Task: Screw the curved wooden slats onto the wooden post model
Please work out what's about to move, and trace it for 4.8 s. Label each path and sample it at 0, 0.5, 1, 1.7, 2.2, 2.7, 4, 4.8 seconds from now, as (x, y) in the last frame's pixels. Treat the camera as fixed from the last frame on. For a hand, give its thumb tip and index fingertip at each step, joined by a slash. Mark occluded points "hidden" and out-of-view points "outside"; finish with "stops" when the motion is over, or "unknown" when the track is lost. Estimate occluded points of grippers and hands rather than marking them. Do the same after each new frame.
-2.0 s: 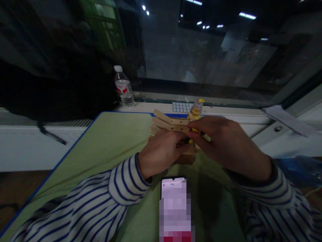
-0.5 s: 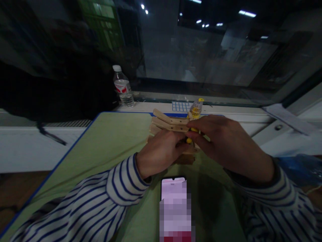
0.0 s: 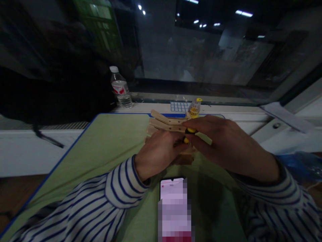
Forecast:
left hand: (189, 145)/(189, 145) (188, 145)/(189, 145) (187, 145)/(189, 145) (186, 145)/(190, 145) (187, 144)/(186, 144) (186, 144)/(188, 143) (151, 161)/(146, 155) (157, 160)/(148, 147)

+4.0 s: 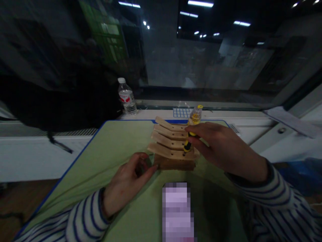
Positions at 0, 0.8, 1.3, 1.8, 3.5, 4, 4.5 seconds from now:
left hand: (155, 166)/(150, 160) (161, 165)/(152, 153) (158, 159)/(154, 151) unknown

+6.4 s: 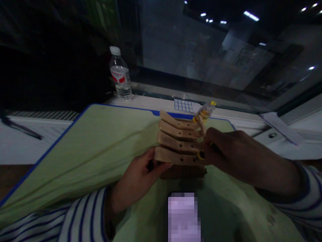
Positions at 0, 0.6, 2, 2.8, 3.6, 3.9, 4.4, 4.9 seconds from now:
yellow and black screwdriver: (204, 154) (208, 152) (213, 150) (210, 153) (215, 153) (213, 152) (214, 149) (214, 149)
right hand: (207, 148)/(209, 150) (209, 155)/(204, 147) (215, 154)/(213, 149) (215, 158)/(205, 153) (215, 153)/(212, 153) (220, 156)/(210, 151) (214, 155)/(206, 144) (225, 154)/(215, 126)

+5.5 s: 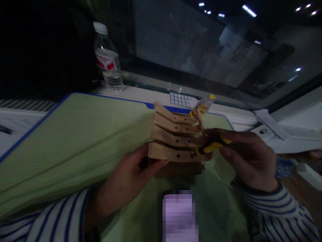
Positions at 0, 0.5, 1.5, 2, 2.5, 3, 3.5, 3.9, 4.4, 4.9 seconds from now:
left hand: (166, 161)/(168, 146) (165, 161)/(166, 148) (163, 157)/(160, 148) (162, 158)/(159, 149) (163, 158)/(161, 151) (163, 157)/(162, 148) (164, 159)/(163, 148) stops
right hand: (219, 155)/(224, 138) (213, 154)/(224, 139) (213, 156)/(226, 139) (209, 156)/(227, 138) (207, 157)/(228, 140) (221, 155)/(224, 138) (217, 159)/(227, 142) (214, 159)/(231, 131) (215, 159)/(228, 144) (214, 157)/(223, 138)

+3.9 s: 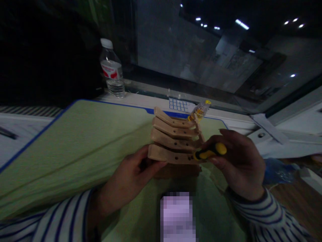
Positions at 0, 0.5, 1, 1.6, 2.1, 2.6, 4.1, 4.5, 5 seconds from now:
yellow and black screwdriver: (209, 152) (209, 151) (208, 148) (207, 146) (208, 145) (204, 144) (206, 141) stops
left hand: (165, 162)/(165, 151) (165, 161)/(166, 150) (165, 161)/(164, 150) (164, 161)/(162, 151) (162, 162)/(162, 150) (162, 160)/(159, 149) (197, 151)/(195, 148) (197, 151)/(200, 147) (197, 153)/(195, 148)
right hand: (209, 160)/(224, 133) (211, 160)/(221, 144) (211, 159)/(218, 140) (208, 158)/(219, 138) (206, 156)/(219, 137) (202, 153)/(208, 135) (207, 146)/(197, 139) (204, 148)/(203, 142) (205, 144)/(200, 139)

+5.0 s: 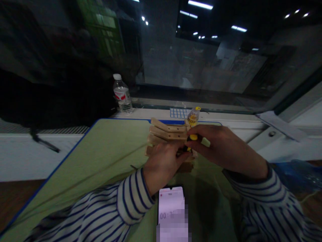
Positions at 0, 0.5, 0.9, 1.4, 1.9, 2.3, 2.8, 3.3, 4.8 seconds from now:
right hand: (189, 144)/(188, 140) (194, 141)/(180, 135) (191, 144)/(187, 139) (189, 145)/(187, 138) (193, 143)/(180, 138) (193, 143)/(185, 138) (191, 145)/(188, 140) (193, 145)/(183, 132) (195, 144)/(182, 137)

